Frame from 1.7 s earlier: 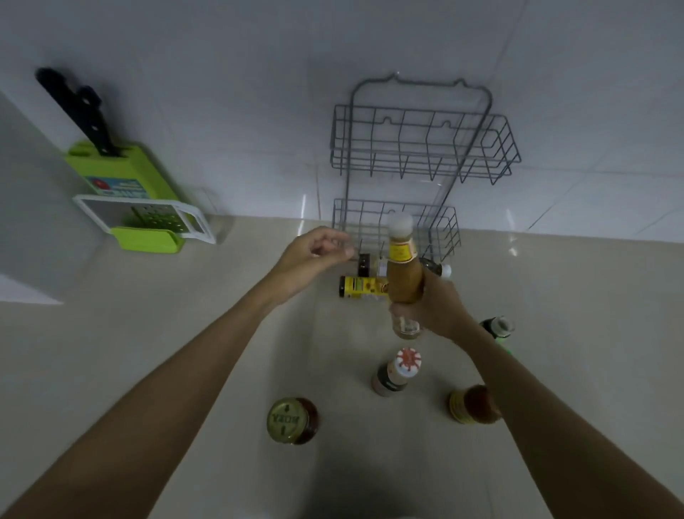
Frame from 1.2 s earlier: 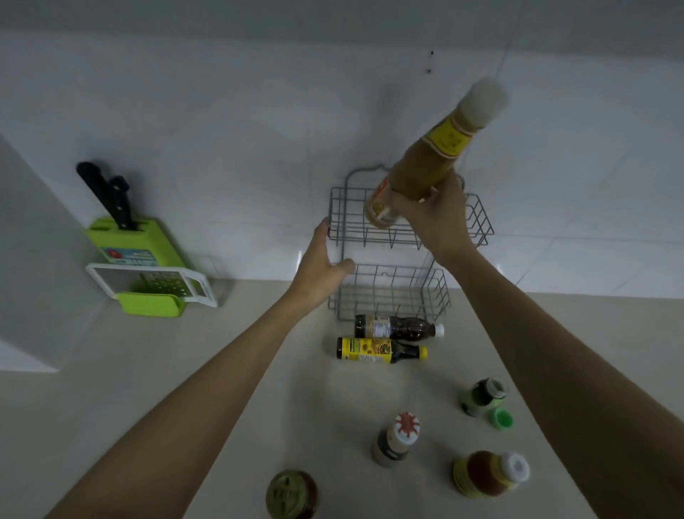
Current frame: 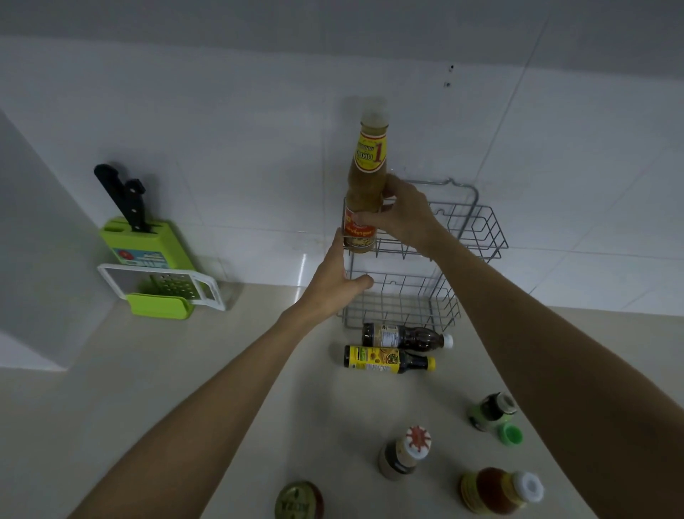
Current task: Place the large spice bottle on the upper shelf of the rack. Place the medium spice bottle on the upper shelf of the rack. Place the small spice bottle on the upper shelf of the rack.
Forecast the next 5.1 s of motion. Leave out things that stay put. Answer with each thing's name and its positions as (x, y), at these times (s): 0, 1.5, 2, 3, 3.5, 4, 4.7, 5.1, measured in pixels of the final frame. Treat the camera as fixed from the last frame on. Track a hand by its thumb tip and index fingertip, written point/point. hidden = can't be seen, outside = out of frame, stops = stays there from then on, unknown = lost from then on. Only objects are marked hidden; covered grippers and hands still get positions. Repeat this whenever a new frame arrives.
dark sauce bottle with white cap: (404, 337) (401, 334) (394, 267) (406, 200) stops
Maggi bottle with yellow cap: (387, 360) (387, 360) (387, 360) (387, 360) (387, 360) (387, 360) (396, 335) (437, 247)
left hand: (374, 277)/(346, 225) (366, 371)/(367, 334) (384, 313)/(371, 285) (377, 226)/(353, 191) (365, 226)/(351, 195) (342, 263)/(323, 228) (378, 365)/(379, 349) (380, 327)/(379, 300)
right hand: (352, 216)/(368, 188) (411, 348)/(412, 323) (408, 282)/(439, 225) (409, 219)/(409, 188) (384, 226)/(400, 193) (399, 299)/(394, 279) (395, 316)/(395, 291) (440, 256)/(447, 224)

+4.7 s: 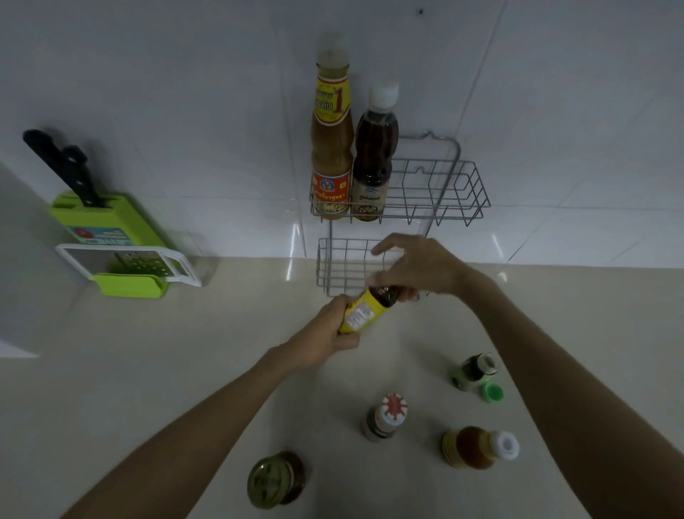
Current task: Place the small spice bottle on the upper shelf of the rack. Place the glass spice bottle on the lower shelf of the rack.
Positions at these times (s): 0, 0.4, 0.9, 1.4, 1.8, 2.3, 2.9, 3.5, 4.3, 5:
Maggi bottle with yellow cap: (374, 303) (410, 206) (409, 161) stops
red sauce glass bottle with gold lid: (280, 478) (280, 478) (280, 478) (280, 478) (277, 496) outside outside (273, 484) (356, 281) (333, 254)
left hand: (358, 333)/(358, 318) (355, 296)/(354, 268) (359, 213)/(320, 155) (297, 299)/(303, 265) outside/(299, 461) outside outside (314, 463)/(301, 457) (336, 338)/(307, 283) (324, 290)/(332, 267)
right hand: (370, 284)/(372, 258) (413, 216)/(421, 180) (408, 175)/(420, 139) (358, 278)/(344, 263) (247, 516)/(265, 456) (265, 489)/(233, 458) (247, 512)/(273, 462) (267, 406)/(299, 416) (345, 294)/(365, 265) (322, 256)/(339, 231)

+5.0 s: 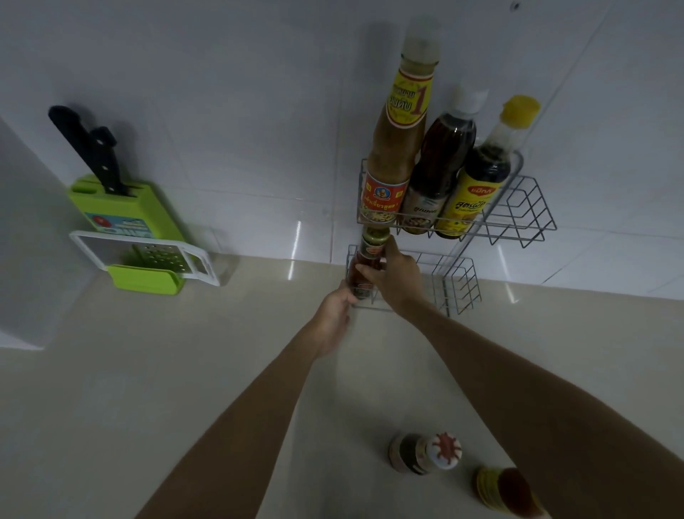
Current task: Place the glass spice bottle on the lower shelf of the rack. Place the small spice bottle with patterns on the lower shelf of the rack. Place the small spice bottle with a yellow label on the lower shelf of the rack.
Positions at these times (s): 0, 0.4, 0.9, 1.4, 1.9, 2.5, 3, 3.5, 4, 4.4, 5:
small dark bottle with red patterned cap: (420, 453) (420, 453) (415, 452) (418, 510) outside outside (470, 404) (454, 296) (398, 269) stops
left hand: (359, 304)/(366, 279) (361, 304)/(368, 283) (423, 501)/(429, 428) outside outside outside (476, 506)/(455, 425) (387, 349)/(355, 283) (371, 302)/(361, 251) (370, 305)/(347, 253) (462, 467)/(462, 406)
right hand: (357, 266)/(376, 241) (353, 263)/(377, 241) (419, 443)/(446, 416) (505, 511)/(474, 468) (501, 477)/(520, 485) (503, 487)/(536, 491) (517, 326)/(525, 356) (439, 312)/(454, 288) (394, 278)/(403, 257) (395, 283)/(409, 251) (580, 473)/(546, 444)

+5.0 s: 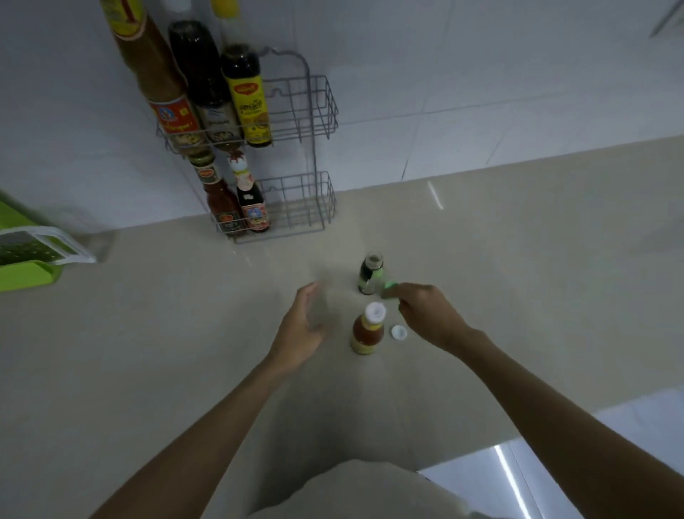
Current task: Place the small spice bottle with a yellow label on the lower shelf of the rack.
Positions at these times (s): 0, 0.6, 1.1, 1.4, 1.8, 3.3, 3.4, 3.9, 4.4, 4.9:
orange sauce bottle with yellow label: (368, 331) (371, 323) (356, 334) (337, 345) (326, 353) (308, 185) (294, 179) (275, 194) stops
white bottle cap: (399, 333) (402, 262) (377, 253) (370, 265) (371, 279) (331, 163) (314, 168) (270, 163) stops
left hand: (325, 328)/(319, 285) (395, 334)/(381, 316) (377, 330)/(386, 328) (367, 334)/(373, 343) (359, 343)/(364, 347) (277, 243)/(249, 204) (266, 234)/(237, 197) (268, 227)/(243, 191) (271, 240)/(256, 207) (383, 292)/(364, 252)
right hand: (408, 300)/(385, 290) (397, 263)/(392, 257) (378, 253)/(359, 237) (381, 262)/(361, 251) (363, 272)/(374, 275) (295, 196)/(316, 180) (284, 191)/(304, 173) (268, 198)/(277, 180) (318, 182)/(305, 162) (393, 299)/(393, 282)

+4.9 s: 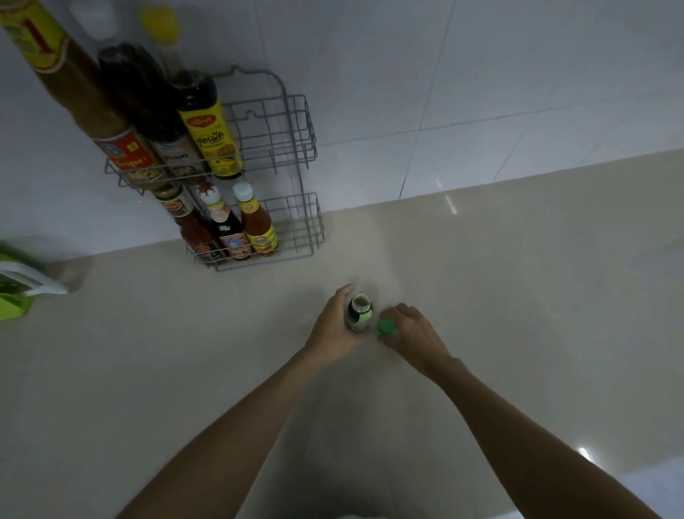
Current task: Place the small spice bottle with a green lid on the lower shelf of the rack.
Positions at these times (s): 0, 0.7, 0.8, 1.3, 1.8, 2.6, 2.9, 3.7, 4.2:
small dark bottle with green label: (359, 314) (326, 320) (319, 331) (299, 329) (294, 311) (296, 333) (297, 319) (303, 285) (300, 216)
green bottle cap: (387, 327) (337, 281) (331, 287) (315, 293) (313, 271) (316, 294) (308, 292) (324, 242) (305, 206)
left hand: (372, 336)/(353, 288) (340, 334)/(346, 319) (327, 348)/(345, 334) (318, 350)/(315, 344) (312, 336)/(309, 330) (316, 357)/(317, 350) (315, 346)/(310, 340) (308, 335)/(302, 295) (275, 273)/(236, 227)
right hand: (384, 340)/(385, 319) (337, 289)/(321, 272) (332, 297)/(312, 282) (307, 307)/(296, 289) (300, 285)/(308, 267) (318, 315)/(301, 292) (292, 302)/(297, 275) (307, 245)/(309, 247) (290, 228)/(295, 205)

